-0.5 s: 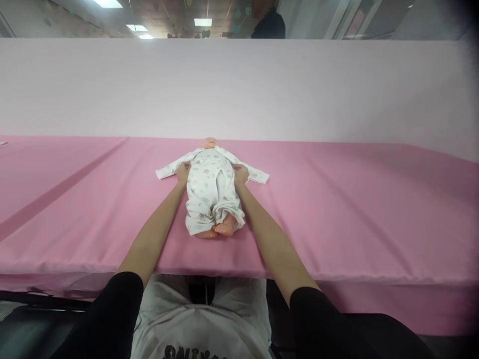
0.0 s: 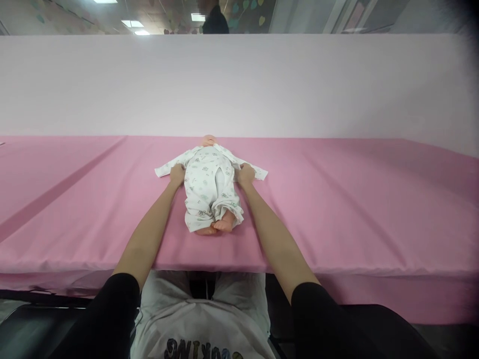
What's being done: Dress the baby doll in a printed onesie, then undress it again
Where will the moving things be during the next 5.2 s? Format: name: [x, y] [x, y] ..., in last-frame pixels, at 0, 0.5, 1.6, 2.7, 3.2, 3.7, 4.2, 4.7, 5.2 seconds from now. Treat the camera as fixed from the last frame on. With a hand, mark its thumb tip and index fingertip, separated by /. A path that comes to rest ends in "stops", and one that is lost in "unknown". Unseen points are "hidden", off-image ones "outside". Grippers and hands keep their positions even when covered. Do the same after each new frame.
left hand: [187, 170]/[184, 170] [187, 151]/[187, 152] [185, 151]/[185, 152] [217, 176]/[212, 182] [219, 173]/[216, 178] [221, 192]/[212, 191] [199, 161]/[193, 155] [205, 163]/[209, 160] [200, 142]/[201, 143]
right hand: [236, 167]/[239, 169] [244, 144]/[243, 149] [221, 172]/[228, 177] [245, 220]/[244, 221] [229, 215]/[234, 224] [230, 194]/[234, 198] [223, 159]/[224, 163] [217, 163]/[213, 164] [215, 145]/[215, 147]

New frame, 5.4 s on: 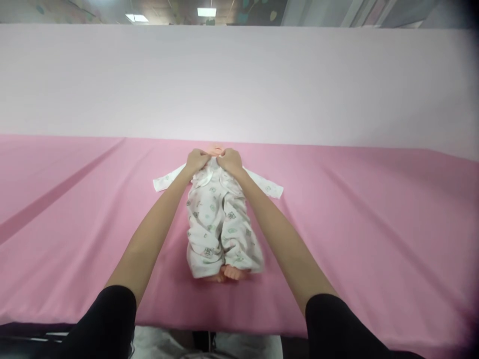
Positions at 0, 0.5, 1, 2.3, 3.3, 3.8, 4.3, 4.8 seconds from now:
white printed baby top: [215, 175] [221, 172] stops
left hand: [210, 157]/[210, 160] [221, 151]/[221, 151] [219, 156]/[219, 156] [217, 155]/[219, 156] [216, 164]/[216, 163] [220, 166]/[218, 170] [221, 163]/[220, 166] [222, 162]/[220, 166]
right hand: [220, 159]/[220, 158] [221, 155]/[216, 149] [222, 158]/[220, 159] [219, 158]/[217, 150] [219, 159]/[223, 163] [234, 170]/[234, 171] [224, 164]/[225, 166] [223, 166]/[223, 166]

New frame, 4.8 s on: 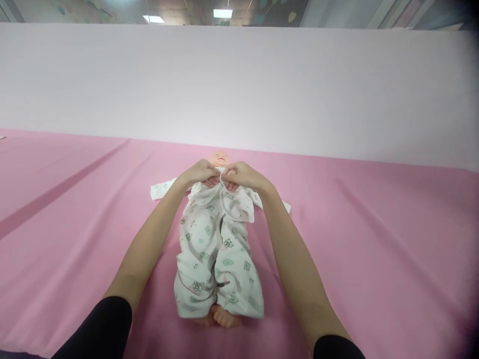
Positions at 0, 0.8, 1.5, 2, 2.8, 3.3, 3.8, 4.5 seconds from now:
left hand: [223, 177]/[221, 180] [218, 181]/[218, 179] [212, 198]/[217, 199] [217, 197]/[222, 190] [224, 183]/[225, 179] [223, 183]/[222, 174] [220, 180]/[220, 174] [216, 183]/[217, 176]
right hand: [224, 180]/[224, 181] [224, 177]/[231, 177] [226, 197]/[231, 198] [224, 195]/[228, 195] [223, 182]/[230, 184] [223, 185]/[225, 186] stops

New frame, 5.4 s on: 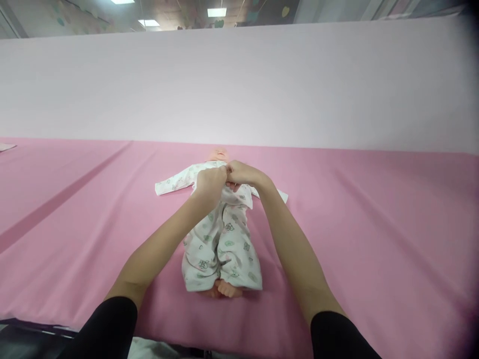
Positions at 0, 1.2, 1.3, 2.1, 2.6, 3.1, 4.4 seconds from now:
white printed baby top: [228, 189] [216, 185] [216, 185] [216, 190] [215, 191] [214, 186] [217, 186]
left hand: [217, 189]/[221, 180] [188, 199]/[193, 190] [186, 199]/[191, 191] [207, 219]/[214, 218] [207, 222]/[210, 221] [206, 189]/[211, 191] [215, 161]/[216, 165]
right hand: [225, 185]/[226, 183] [224, 209]/[225, 205] [227, 210]/[225, 205] [225, 214]/[220, 214] [228, 210]/[222, 210] [218, 184]/[214, 184] unknown

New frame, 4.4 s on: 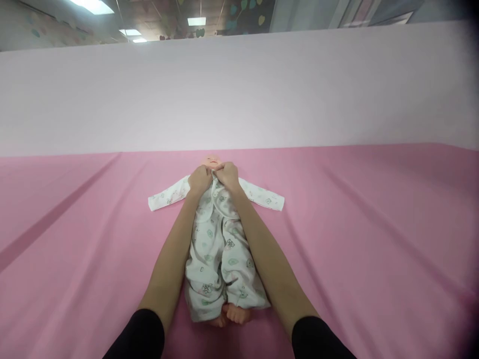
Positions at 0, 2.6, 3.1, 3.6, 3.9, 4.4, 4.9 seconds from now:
left hand: [209, 169]/[211, 173] [213, 185]/[210, 196] [211, 199]/[208, 203] unknown

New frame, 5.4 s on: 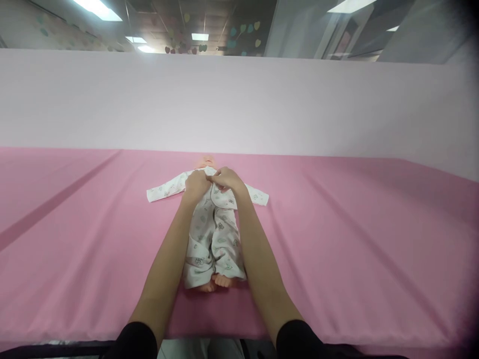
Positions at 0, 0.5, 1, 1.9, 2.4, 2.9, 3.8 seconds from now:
left hand: [206, 182]/[207, 181] [193, 171]/[194, 169] [153, 178]/[144, 172] [195, 162]/[195, 157] [204, 179]/[206, 176] [202, 183]/[203, 179] [199, 220]/[190, 203]
right hand: [208, 180]/[216, 184] [221, 172]/[218, 174] [262, 184]/[258, 180] [236, 169]/[234, 169] [226, 171]/[223, 172] [213, 183]/[210, 177] [228, 211]/[229, 210]

